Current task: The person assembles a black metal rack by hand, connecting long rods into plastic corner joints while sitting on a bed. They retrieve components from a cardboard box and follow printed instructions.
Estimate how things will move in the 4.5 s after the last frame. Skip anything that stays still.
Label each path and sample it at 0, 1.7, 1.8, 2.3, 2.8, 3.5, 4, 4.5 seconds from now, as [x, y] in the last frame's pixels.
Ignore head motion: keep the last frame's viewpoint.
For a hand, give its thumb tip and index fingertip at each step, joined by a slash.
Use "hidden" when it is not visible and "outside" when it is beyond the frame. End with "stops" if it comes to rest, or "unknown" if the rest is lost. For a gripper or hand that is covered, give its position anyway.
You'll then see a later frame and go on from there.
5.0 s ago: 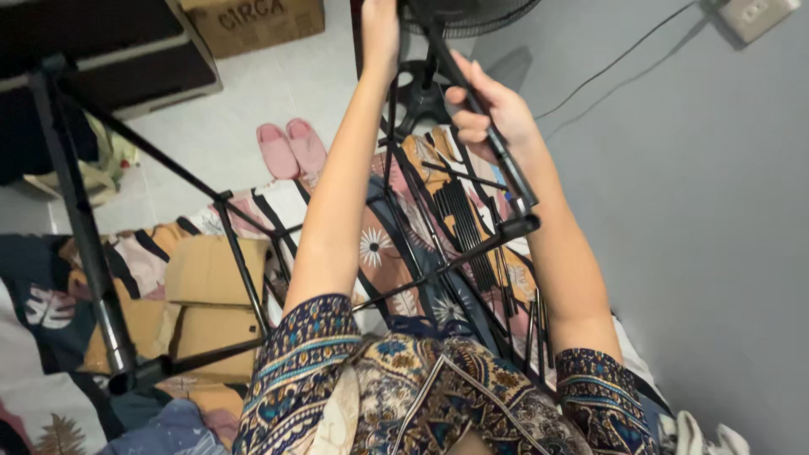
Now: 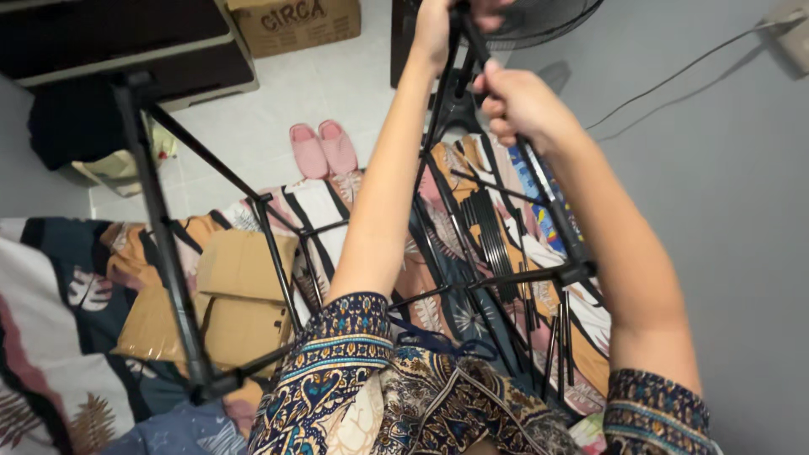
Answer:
black metal rack frame: [348, 227] [347, 242] [352, 238] [316, 236] [318, 239] [314, 236] [318, 209] [321, 228]
black metal rod: [518, 136] [520, 145] [524, 141] [470, 119] [484, 129] [450, 130] [467, 118] [479, 110]
left hand: outside/[490, 1] [429, 23]/[423, 16] [421, 147]/[391, 107] [64, 304]/[90, 241] [101, 294]/[111, 237] [90, 303]/[88, 243] [101, 256]/[122, 261] [101, 237]/[135, 248]
right hand: [487, 67]/[478, 92] [489, 53]/[472, 73] [503, 57]/[477, 58] [488, 127]/[457, 123] [479, 109]/[471, 118] [440, 111]/[422, 110] unknown

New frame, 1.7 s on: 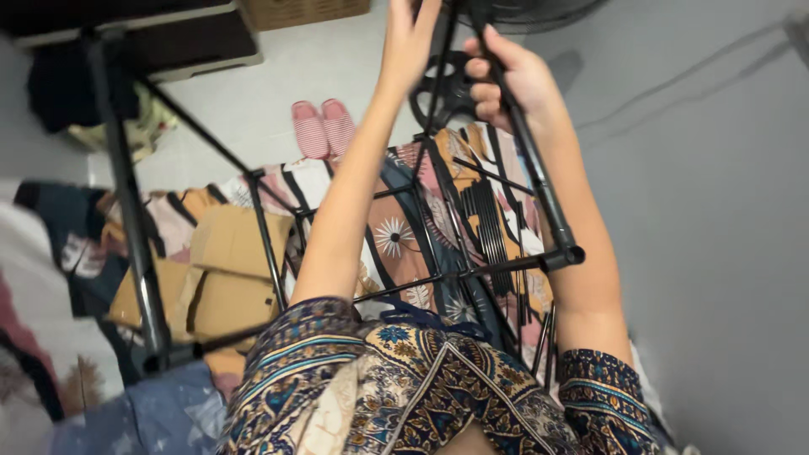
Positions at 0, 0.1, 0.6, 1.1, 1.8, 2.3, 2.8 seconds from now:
black metal rack frame: [341, 215] [346, 211] [307, 204] [310, 207] [306, 204] [315, 182] [316, 200]
black metal rod: [518, 126] [522, 122] [466, 94] [481, 107] [447, 105] [466, 96] [481, 90]
left hand: outside [418, 123]/[390, 80] [59, 253]/[86, 196] [95, 246]/[107, 193] [85, 255]/[85, 198] [99, 213]/[120, 220] [100, 196]/[133, 209]
right hand: [492, 29]/[473, 50] [506, 34]/[479, 33] [484, 104]/[453, 98] [478, 86]/[468, 94] [438, 85]/[419, 83] unknown

